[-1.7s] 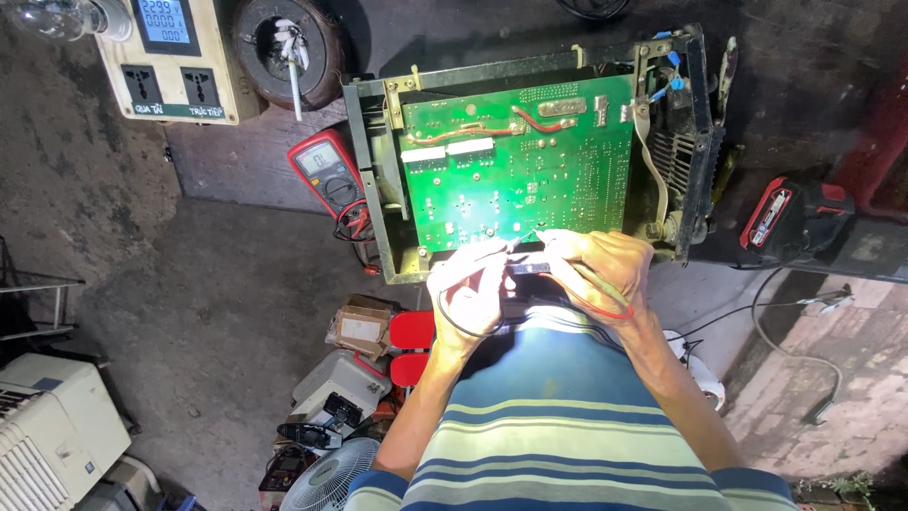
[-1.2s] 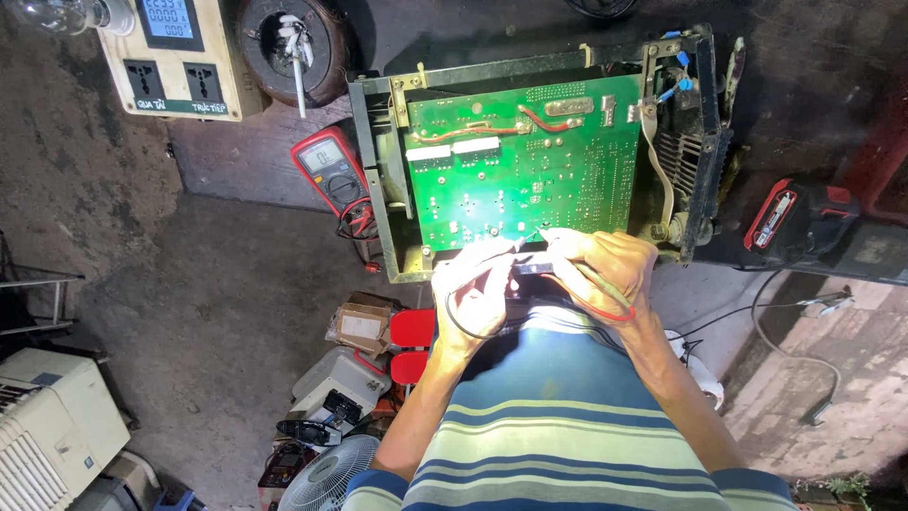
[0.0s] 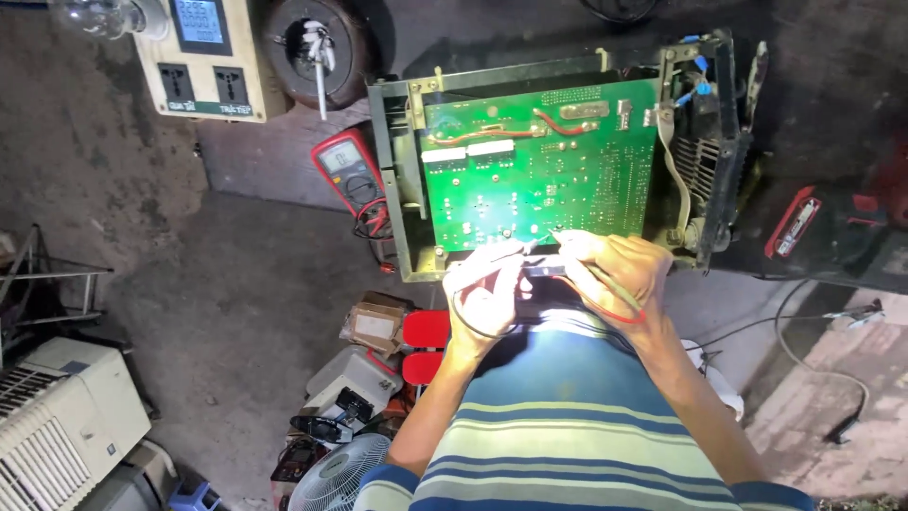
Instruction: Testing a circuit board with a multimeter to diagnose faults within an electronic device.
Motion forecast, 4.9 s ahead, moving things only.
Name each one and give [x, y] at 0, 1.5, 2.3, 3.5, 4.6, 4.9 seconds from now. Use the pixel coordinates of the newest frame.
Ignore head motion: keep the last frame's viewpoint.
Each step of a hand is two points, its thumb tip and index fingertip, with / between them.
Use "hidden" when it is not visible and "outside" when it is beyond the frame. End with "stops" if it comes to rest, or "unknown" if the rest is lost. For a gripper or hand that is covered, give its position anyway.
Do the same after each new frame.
black multimeter probe: [492, 273] [497, 275] [507, 284] stops
left hand: [519, 254]/[530, 268] [525, 258]/[531, 256] [533, 271]/[532, 262] [534, 262]/[529, 256] [524, 265]/[533, 250] [524, 264]/[530, 251]

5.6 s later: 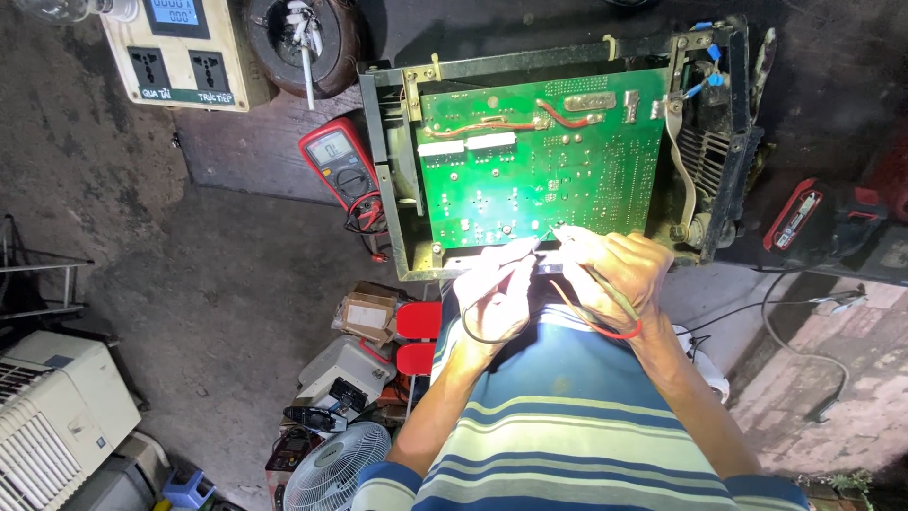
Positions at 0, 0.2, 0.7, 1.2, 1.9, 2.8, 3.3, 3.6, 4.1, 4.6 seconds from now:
left hand: [532, 273]/[531, 249] [546, 256]/[528, 249] [539, 263]/[525, 244] [543, 264]/[524, 245] [534, 259]/[527, 246] [531, 272]/[530, 250] [524, 263]/[536, 246] stops

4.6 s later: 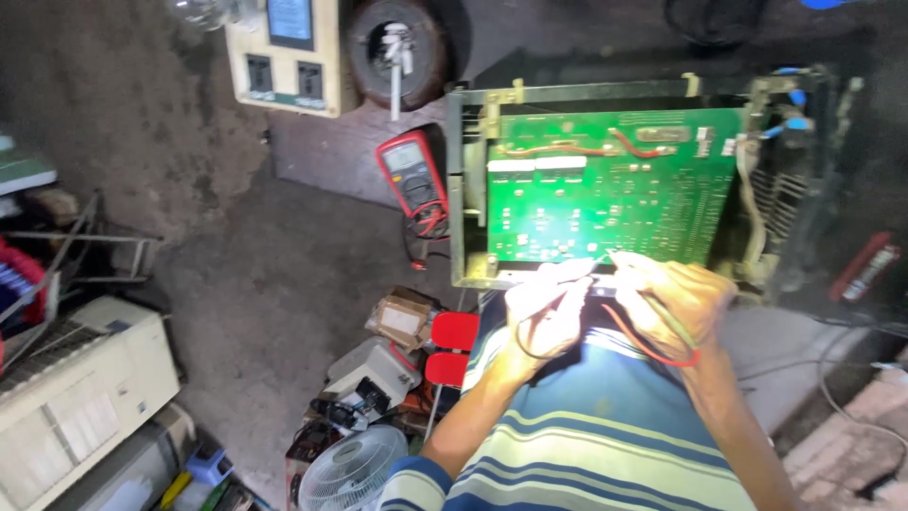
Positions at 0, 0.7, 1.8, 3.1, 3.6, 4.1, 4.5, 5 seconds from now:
red multimeter probe: [654, 301] [652, 300] [727, 278] [678, 275] [666, 282] [662, 282] [681, 281] [665, 281]
black multimeter probe: [562, 294] [559, 292] [409, 353] [386, 215] [396, 211] [395, 212] [388, 216] [401, 213]
left hand: [579, 281]/[589, 278] [593, 281]/[587, 260] [431, 311]/[426, 316] [399, 194]/[387, 193] [416, 189]/[400, 193] [417, 187]/[399, 196] [409, 198]/[396, 200] [418, 198]/[411, 198]
right hand: [627, 285]/[628, 290] [617, 281]/[634, 291] [698, 255]/[690, 230] [657, 259]/[666, 240] [645, 259]/[654, 240] [640, 264]/[649, 242] [654, 262]/[660, 243] [642, 267]/[650, 244]

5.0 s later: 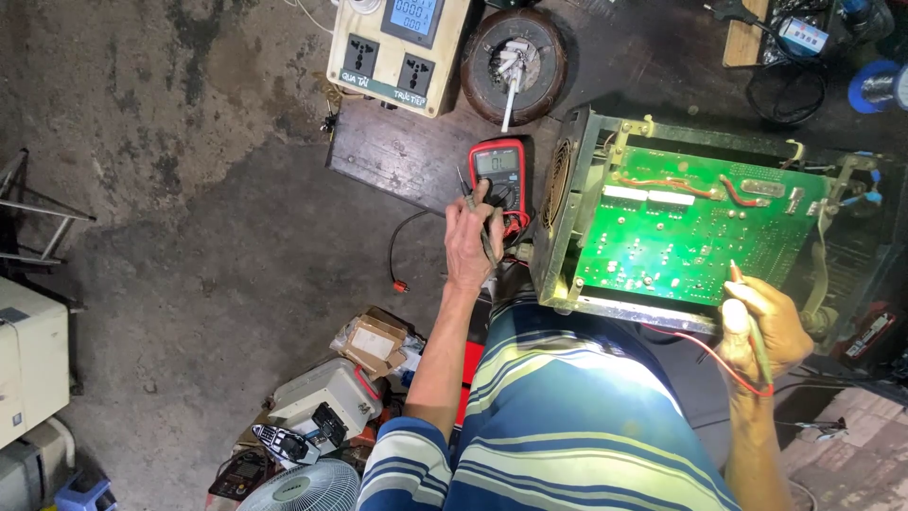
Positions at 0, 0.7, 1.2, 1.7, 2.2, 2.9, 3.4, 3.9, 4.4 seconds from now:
red multimeter probe: [751, 321] [735, 322] [706, 276] [706, 272] [702, 273] [689, 267] [704, 273] [707, 272] [733, 280]
black multimeter probe: [478, 224] [480, 265] [614, 282] [643, 275] [643, 274] [646, 269] [647, 271] [646, 272] [656, 278]
left hand: [497, 212]/[493, 211] [494, 248]/[487, 233] [629, 290]/[625, 265] [656, 270]/[658, 247] [656, 268]/[659, 246] [658, 267]/[657, 249] [658, 267]/[657, 248] [657, 267]/[659, 249] [667, 271]/[671, 250]
right hand: [733, 305]/[729, 286] [719, 308]/[731, 274] [675, 265]/[670, 262] [685, 250]/[681, 245] [676, 250]/[679, 241] [674, 251]/[672, 250] [675, 251]/[677, 239] [679, 250]/[678, 246] [705, 245]/[702, 255]

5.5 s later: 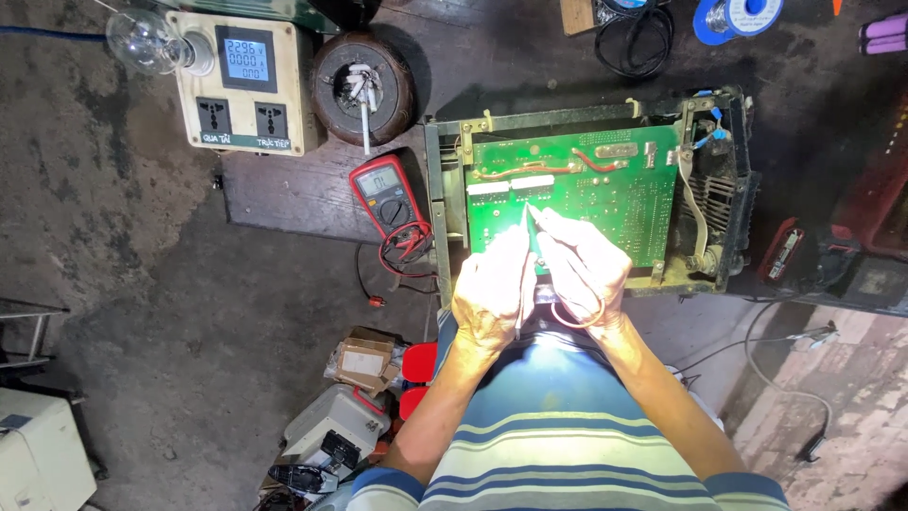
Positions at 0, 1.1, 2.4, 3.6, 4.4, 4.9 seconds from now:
left hand: [534, 257]/[527, 236] [533, 255]/[525, 236] [521, 262]/[514, 251] [527, 258]/[521, 237] stops

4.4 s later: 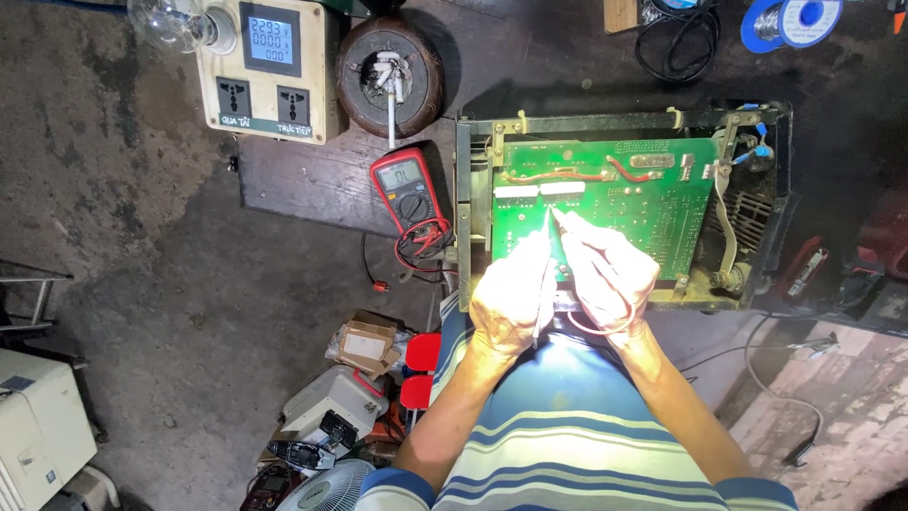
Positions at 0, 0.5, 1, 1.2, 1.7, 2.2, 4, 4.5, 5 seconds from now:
red multimeter probe: [593, 257] [588, 255] [586, 255] [588, 255] [586, 256] [587, 262] [561, 257] stops
black multimeter probe: [543, 273] [545, 273] [545, 273] [545, 276] [544, 275] [541, 281] [526, 277] stops
left hand: [552, 265]/[546, 244] [551, 263]/[544, 247] [547, 264]/[539, 247] [545, 263]/[537, 248] [549, 264]/[541, 247] [548, 270]/[542, 251] [532, 260]/[525, 253] stops
right hand: [564, 239]/[564, 241] [557, 243]/[558, 241] [555, 244]/[555, 244] [554, 240]/[554, 240] [555, 243]/[556, 241] [554, 247]/[553, 243] [533, 243]/[534, 242] stops

